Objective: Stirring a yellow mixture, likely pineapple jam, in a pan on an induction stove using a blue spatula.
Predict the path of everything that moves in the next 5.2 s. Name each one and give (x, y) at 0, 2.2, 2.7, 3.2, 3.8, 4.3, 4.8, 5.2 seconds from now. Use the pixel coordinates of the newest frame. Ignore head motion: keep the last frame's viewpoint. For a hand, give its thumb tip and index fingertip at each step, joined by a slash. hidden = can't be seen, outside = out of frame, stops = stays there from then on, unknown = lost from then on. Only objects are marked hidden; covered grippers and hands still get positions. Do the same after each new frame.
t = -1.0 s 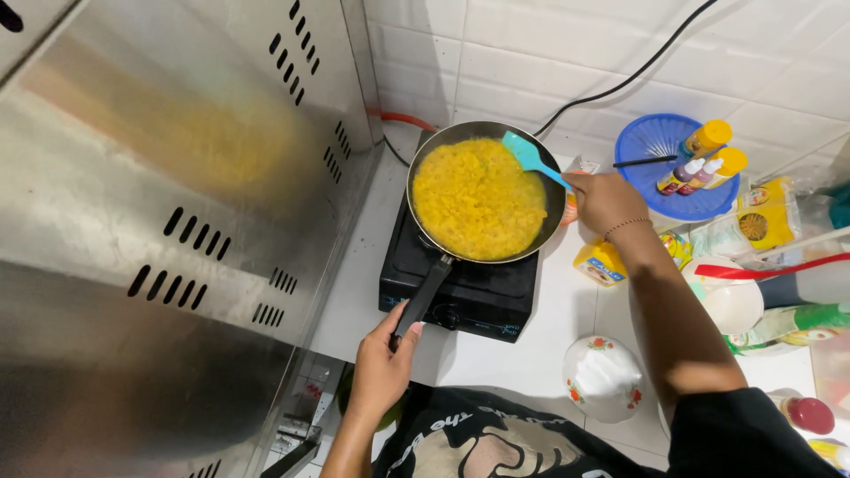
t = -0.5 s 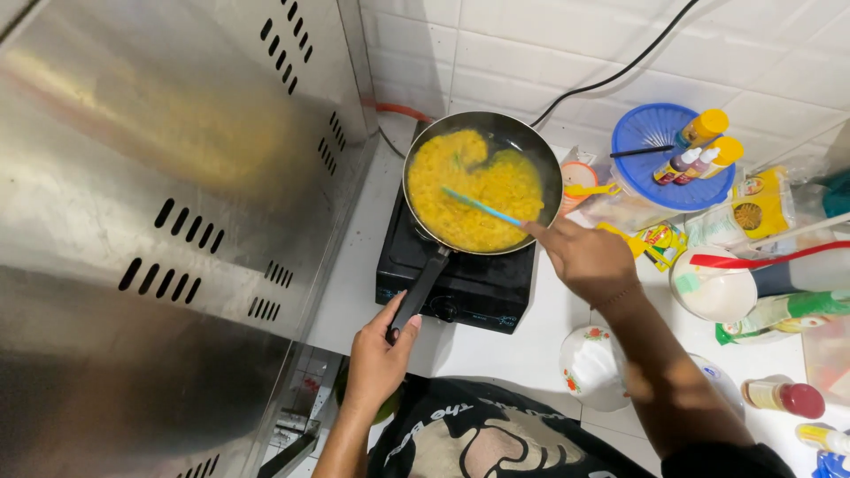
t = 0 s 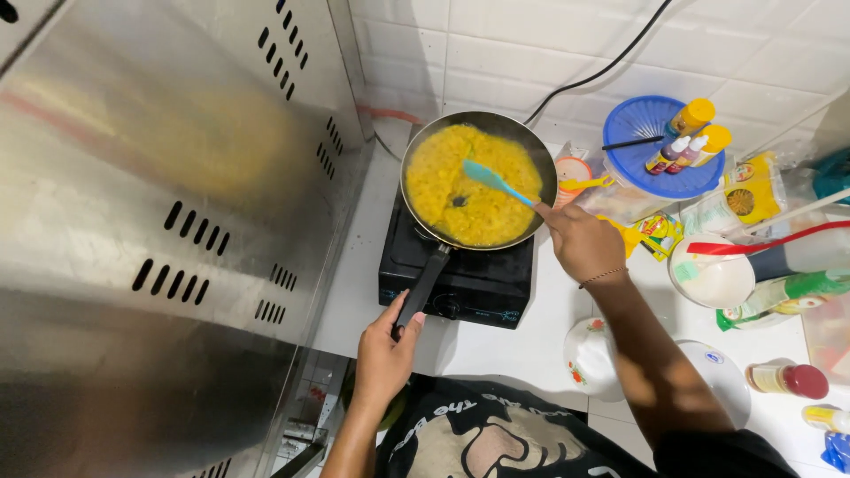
blue silicone spatula: (505, 187) (633, 262) (627, 252) (580, 224) (533, 168) (481, 217) (546, 182) (488, 203)
right hand: (550, 224)/(538, 204) (679, 341)/(685, 311) (671, 328)/(676, 299) (642, 294)/(630, 258) (570, 200)/(552, 183) (544, 253)/(521, 229) (574, 221)/(563, 199) (540, 245)/(519, 221)

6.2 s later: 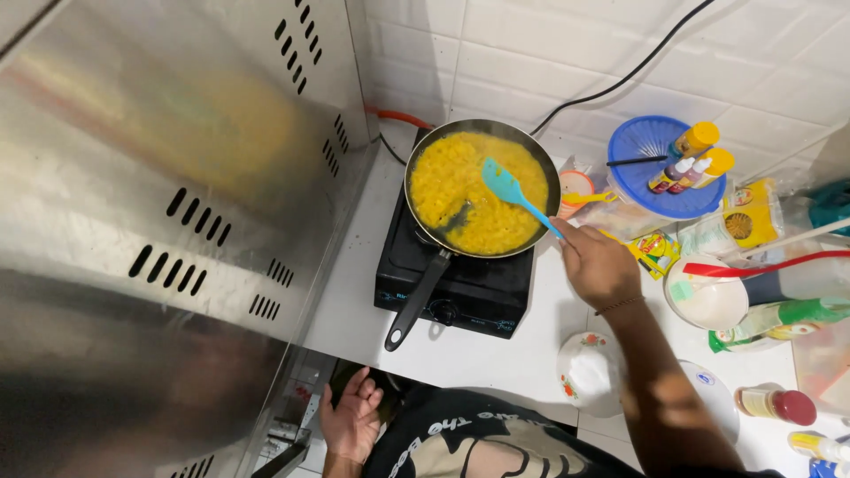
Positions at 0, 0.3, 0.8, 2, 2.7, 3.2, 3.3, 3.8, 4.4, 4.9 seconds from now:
blue silicone spatula: (523, 202) (524, 246) (518, 192) (502, 215) (491, 209) (507, 192) (547, 177) (543, 205) (510, 213) (521, 223)
left hand: (326, 382)/(366, 370) (360, 364)/(382, 358) (388, 332)/(397, 315) (409, 368)/(386, 328) (400, 331)/(399, 309) (403, 330)/(405, 308) (403, 331)/(399, 306) (407, 328)/(410, 304) stops
right hand: (566, 245)/(553, 221) (592, 259)/(573, 244) (580, 221)/(563, 203) (566, 248)/(540, 226) (532, 245)/(524, 225) (552, 222)/(539, 205) (584, 216)/(576, 195) (572, 221)/(557, 208) (563, 245)/(544, 224) (551, 246)/(535, 231)

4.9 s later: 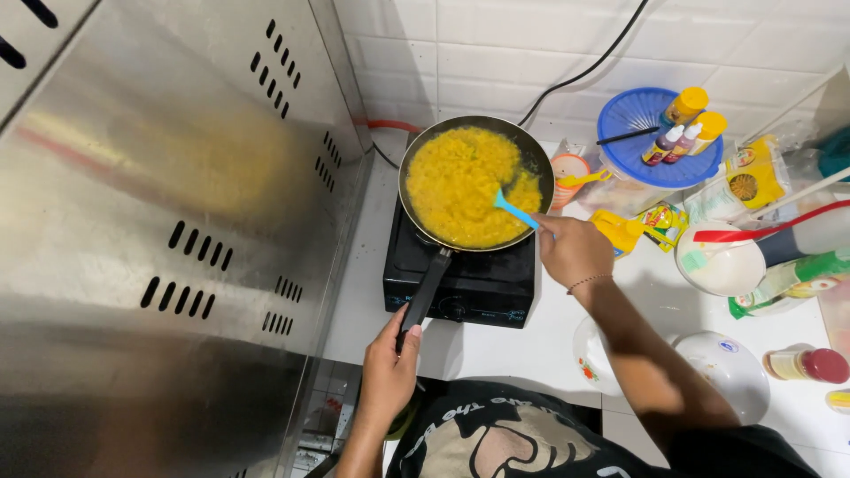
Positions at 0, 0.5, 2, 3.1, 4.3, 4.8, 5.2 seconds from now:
blue silicone spatula: (517, 212) (494, 209) (543, 212) (498, 192) (498, 208) (501, 215) (496, 208)
right hand: (549, 231)/(533, 219) (541, 234)/(528, 219) (574, 237)/(562, 224) (543, 230)/(535, 211) (546, 241)/(533, 224) (550, 248)/(536, 228) (551, 247)/(535, 227)

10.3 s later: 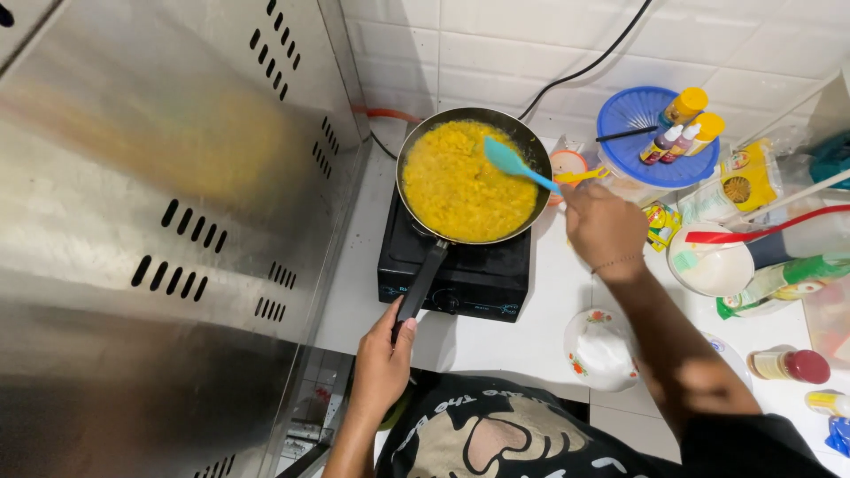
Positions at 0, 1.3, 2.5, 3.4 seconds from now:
blue silicone spatula: (525, 170) (537, 160) (518, 151) (502, 189)
right hand: (572, 205)/(560, 188) (585, 189)/(571, 177) (582, 157)/(559, 150) (576, 197)/(546, 185)

